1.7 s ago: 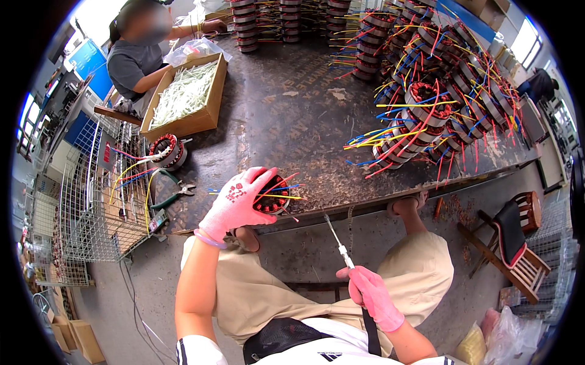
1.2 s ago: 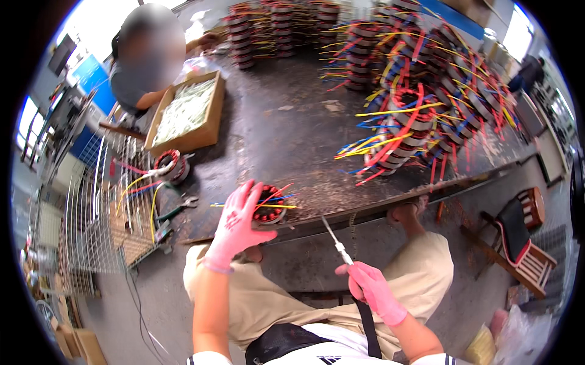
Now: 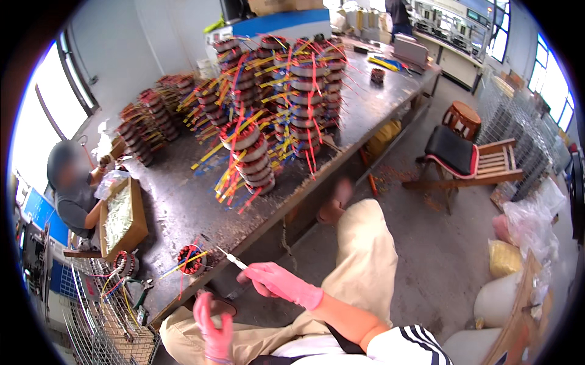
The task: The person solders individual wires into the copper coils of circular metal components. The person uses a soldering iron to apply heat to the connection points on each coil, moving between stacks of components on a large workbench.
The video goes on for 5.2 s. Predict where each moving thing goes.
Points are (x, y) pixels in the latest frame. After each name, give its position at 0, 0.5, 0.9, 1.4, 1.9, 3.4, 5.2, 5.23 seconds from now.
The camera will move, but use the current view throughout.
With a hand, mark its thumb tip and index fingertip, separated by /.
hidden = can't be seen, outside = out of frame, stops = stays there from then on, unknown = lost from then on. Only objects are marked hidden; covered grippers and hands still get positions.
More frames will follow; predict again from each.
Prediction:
soldering torch with thin metal nozzle: (236, 261) (237, 255) (250, 257) (267, 265) (268, 265) (266, 272) (267, 266) (267, 267)
left hand: (226, 312)/(210, 296) (257, 323)/(245, 307) (213, 291)/(187, 267) (212, 276)/(194, 241) stops
right hand: (249, 268)/(243, 280) (251, 262)/(249, 276) (264, 263)/(262, 275) (276, 271)/(275, 283) (276, 269)/(274, 279) (275, 279)/(271, 288) (276, 272)/(271, 280) (276, 272)/(271, 280)

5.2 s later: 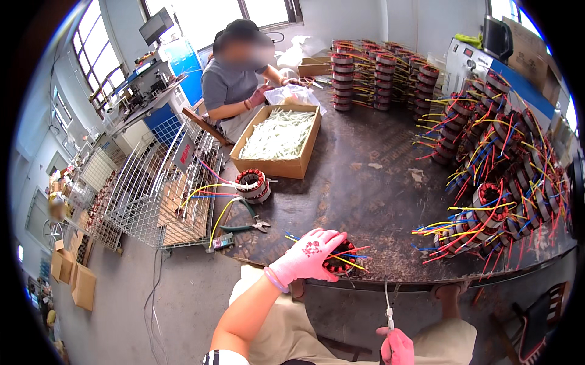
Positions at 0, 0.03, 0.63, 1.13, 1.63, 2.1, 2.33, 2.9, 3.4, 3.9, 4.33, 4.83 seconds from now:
soldering torch with thin metal nozzle: (390, 318) (390, 318) (390, 320) (382, 322) (372, 320) stops
right hand: (394, 331)/(379, 329) (394, 331)/(379, 329) (394, 334)/(379, 331) (382, 337)/(370, 336) (374, 336)/(360, 335) stops

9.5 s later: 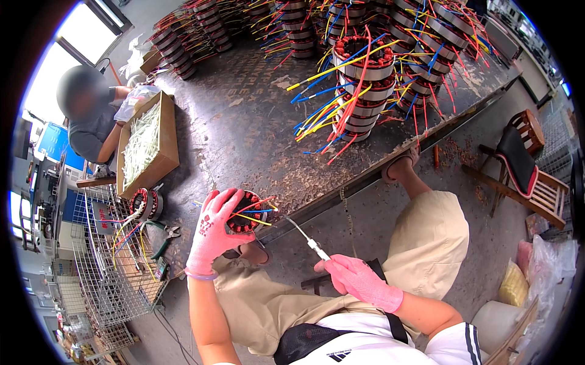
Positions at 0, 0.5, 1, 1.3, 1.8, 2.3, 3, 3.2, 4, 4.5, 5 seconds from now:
round stator with copper coils and colored wires: (244, 212) (243, 211) (252, 211) (248, 215) (257, 208) (244, 217) stops
soldering torch with thin metal nozzle: (317, 249) (318, 249) (325, 245) (326, 240) (336, 241) (326, 244) (319, 246) stops
left hand: (247, 238)/(241, 191) (246, 238)/(241, 192) (253, 238)/(250, 193) (255, 239)/(250, 196) (263, 234)/(256, 191) (252, 238)/(245, 195) stops
right hand: (329, 265)/(319, 272) (329, 263)/(319, 271) (335, 261)/(323, 269) (340, 256)/(330, 263) (350, 249)/(336, 256) (339, 257)/(328, 262) (332, 261)/(320, 269) stops

